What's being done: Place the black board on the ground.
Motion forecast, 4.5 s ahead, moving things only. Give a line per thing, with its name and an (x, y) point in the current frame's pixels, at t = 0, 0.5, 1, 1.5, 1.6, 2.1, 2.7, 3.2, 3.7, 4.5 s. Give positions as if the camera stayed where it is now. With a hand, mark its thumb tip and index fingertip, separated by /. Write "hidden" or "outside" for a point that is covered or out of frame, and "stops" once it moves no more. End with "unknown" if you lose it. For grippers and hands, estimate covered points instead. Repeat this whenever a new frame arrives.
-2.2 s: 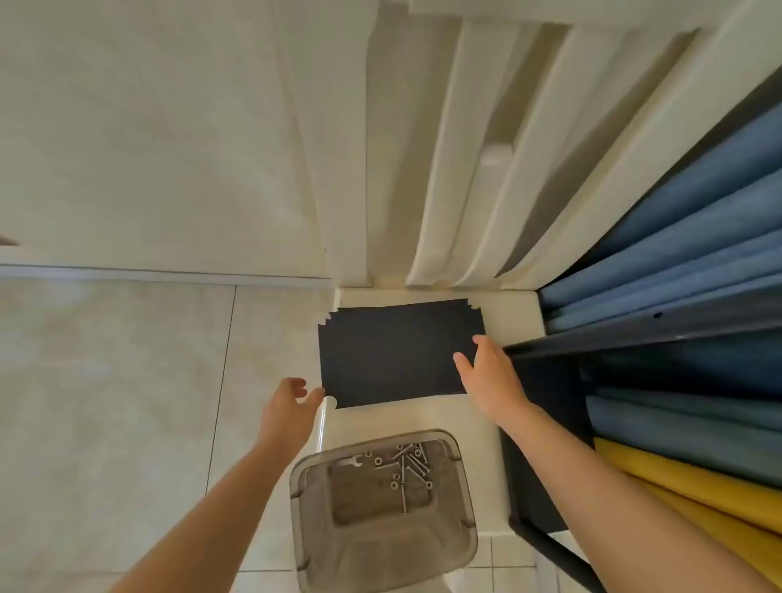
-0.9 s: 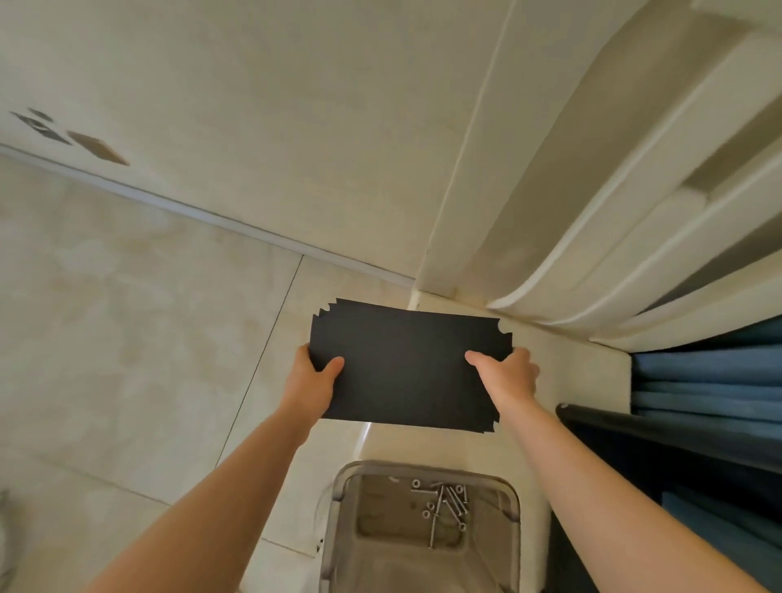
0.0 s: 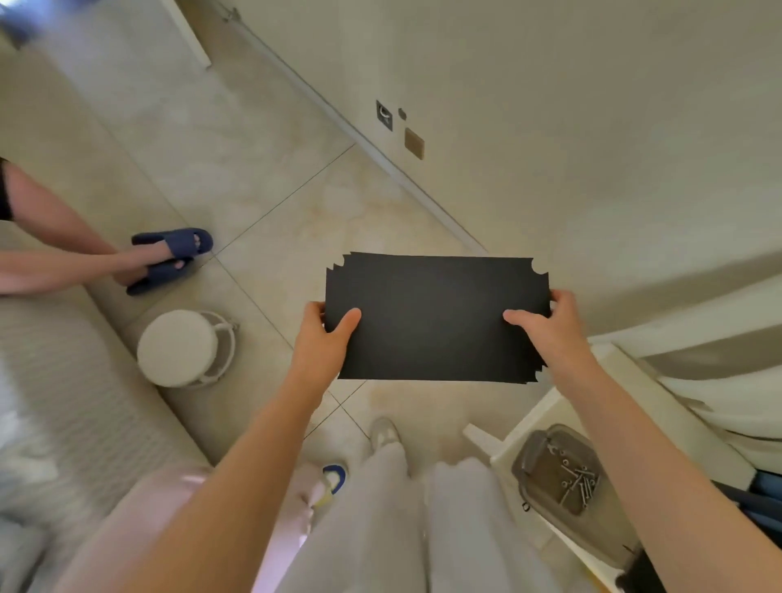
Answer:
stack of black notched boards: (436, 318) (296, 302) (268, 169) (232, 68) (227, 57) (245, 55) (283, 138) (295, 167) stops
left hand: (350, 305)/(338, 305) (207, 316)/(198, 320) (208, 191)/(189, 209) (184, 89)/(170, 107) (181, 75)/(167, 93) (212, 73)/(205, 94) (265, 154)/(258, 163) (279, 183)/(273, 188) (280, 188)/(275, 194) (252, 128)/(248, 128)
right hand: (505, 311)/(536, 293) (363, 276)/(392, 241) (313, 133)/(335, 105) (266, 33)/(289, 16) (261, 21)/(285, 7) (270, 25)/(279, 14) (302, 118)/(299, 108) (310, 151)/(309, 141) (312, 157)/(311, 148) (298, 107)/(299, 109)

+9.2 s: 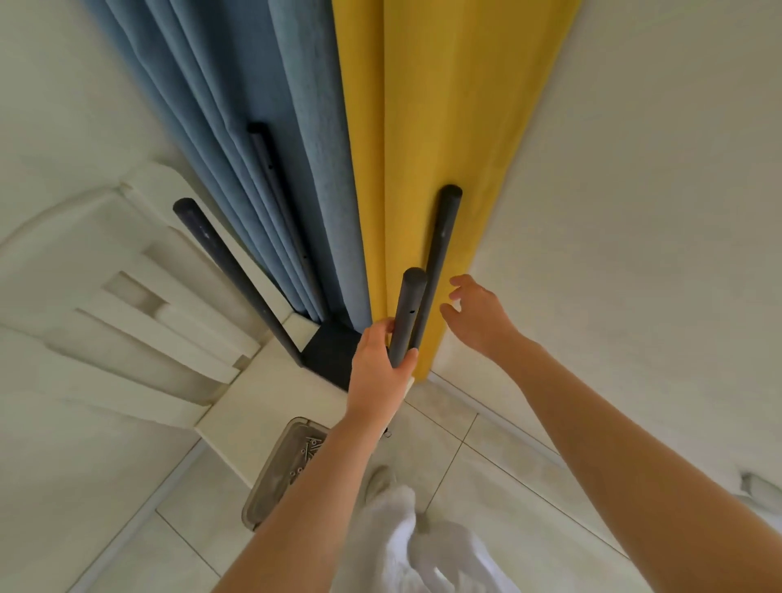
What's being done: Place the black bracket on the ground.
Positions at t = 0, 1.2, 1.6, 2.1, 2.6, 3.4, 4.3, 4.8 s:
black four-post bracket frame: (335, 355) (362, 375) (379, 393) (326, 437) outside outside outside outside
left hand: (414, 347)/(398, 322) (331, 344)/(333, 350) (265, 342)/(267, 353) (11, 445)/(42, 477) unknown
right hand: (444, 301)/(453, 278) (391, 313)/(384, 295) (351, 313)/(340, 295) (198, 332)/(182, 311) outside unknown

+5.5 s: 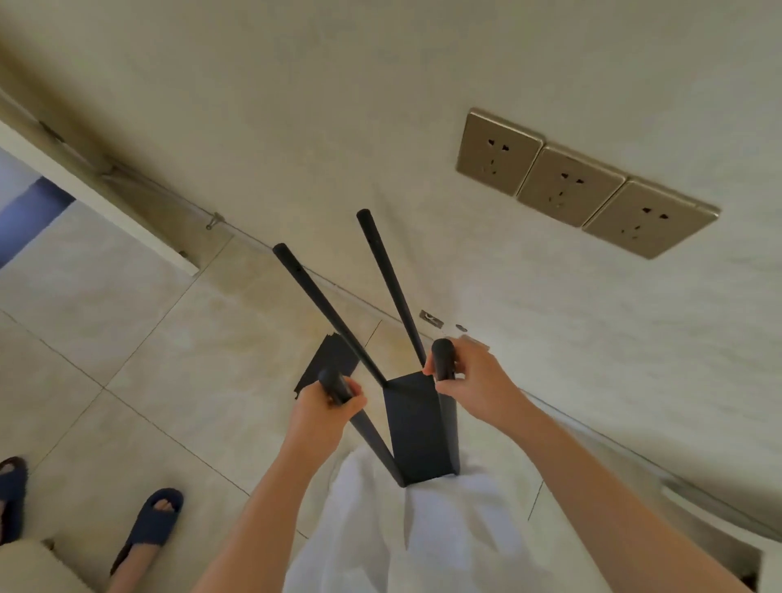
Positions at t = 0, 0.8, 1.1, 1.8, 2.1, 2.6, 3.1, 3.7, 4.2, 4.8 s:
black four-post bracket frame: (419, 427) (384, 416) (386, 409) (390, 403) (389, 402) (391, 403) (399, 397) stops
left hand: (359, 397)/(360, 396) (337, 416)/(342, 408) (341, 410)/(344, 402) (348, 418)/(354, 409) (343, 432)/(349, 419) (337, 454)/(344, 438) (343, 446)/(347, 434) (473, 587)/(478, 571) outside outside
right hand: (434, 383)/(426, 368) (403, 445)/(394, 433) (399, 438)/(393, 426) (403, 449)/(398, 436) (397, 470)/(392, 454) (391, 480)/(390, 464) (401, 499)/(407, 475) outside outside outside

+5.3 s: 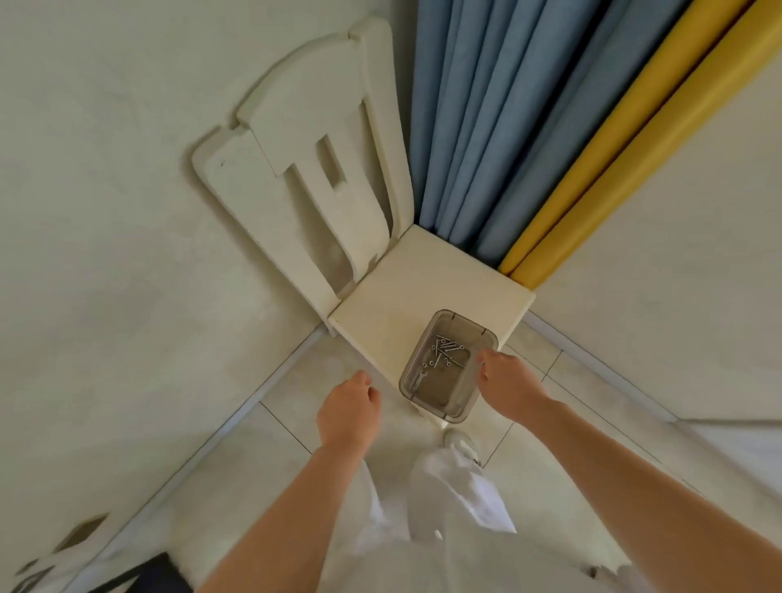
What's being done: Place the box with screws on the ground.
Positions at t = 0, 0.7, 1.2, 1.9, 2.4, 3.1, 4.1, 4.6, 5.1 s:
translucent plastic box with screws: (448, 364) (448, 364) (448, 366) (435, 393) (365, 529) outside outside outside outside
left hand: (365, 384)/(368, 378) (421, 408)/(410, 406) (431, 410)/(417, 412) (411, 443)/(404, 443) outside outside outside outside outside
right hand: (485, 364)/(480, 363) (496, 325)/(494, 321) (468, 326)/(464, 309) (449, 339)/(446, 334) (371, 462)/(368, 453) outside outside outside outside

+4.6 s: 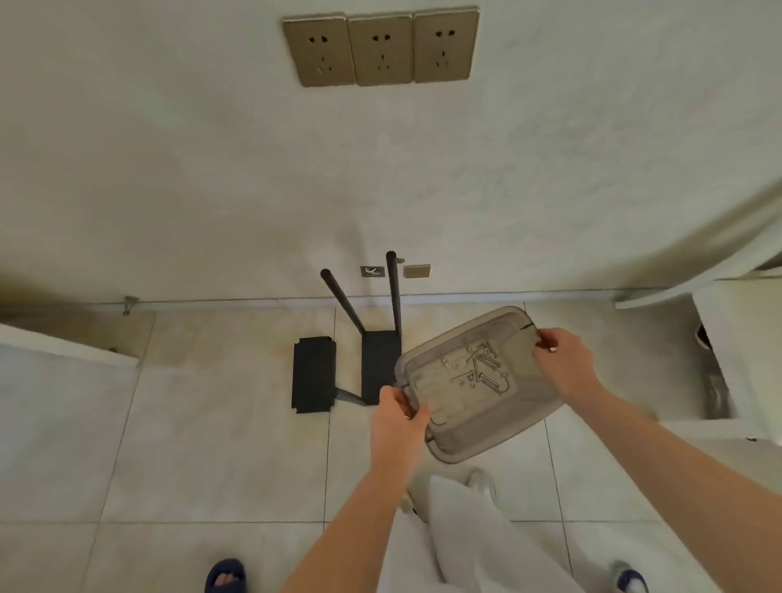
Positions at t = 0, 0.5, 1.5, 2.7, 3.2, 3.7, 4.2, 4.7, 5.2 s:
black four-post bracket frame: (380, 363) (380, 363) (380, 363) (380, 363) (380, 363) (380, 363) (380, 363) (381, 373) (382, 388)
translucent plastic box with screws: (479, 383) (519, 402) (460, 394) (454, 398) (457, 381) stops
left hand: (427, 402)/(410, 398) (468, 419)/(456, 412) (439, 406)/(438, 408) (430, 400)/(429, 400) (434, 391)/(436, 391) (431, 393)/(423, 387) (389, 421)/(388, 417) (355, 403)/(344, 384) (349, 411)/(344, 397)
right hand: (540, 348)/(534, 334) (594, 374)/(585, 354) (488, 372)/(485, 364) (472, 403)/(481, 396) (474, 386)/(482, 373) (478, 383)/(489, 373) (430, 392)/(427, 378) (396, 388)/(395, 372) (398, 405)/(396, 387)

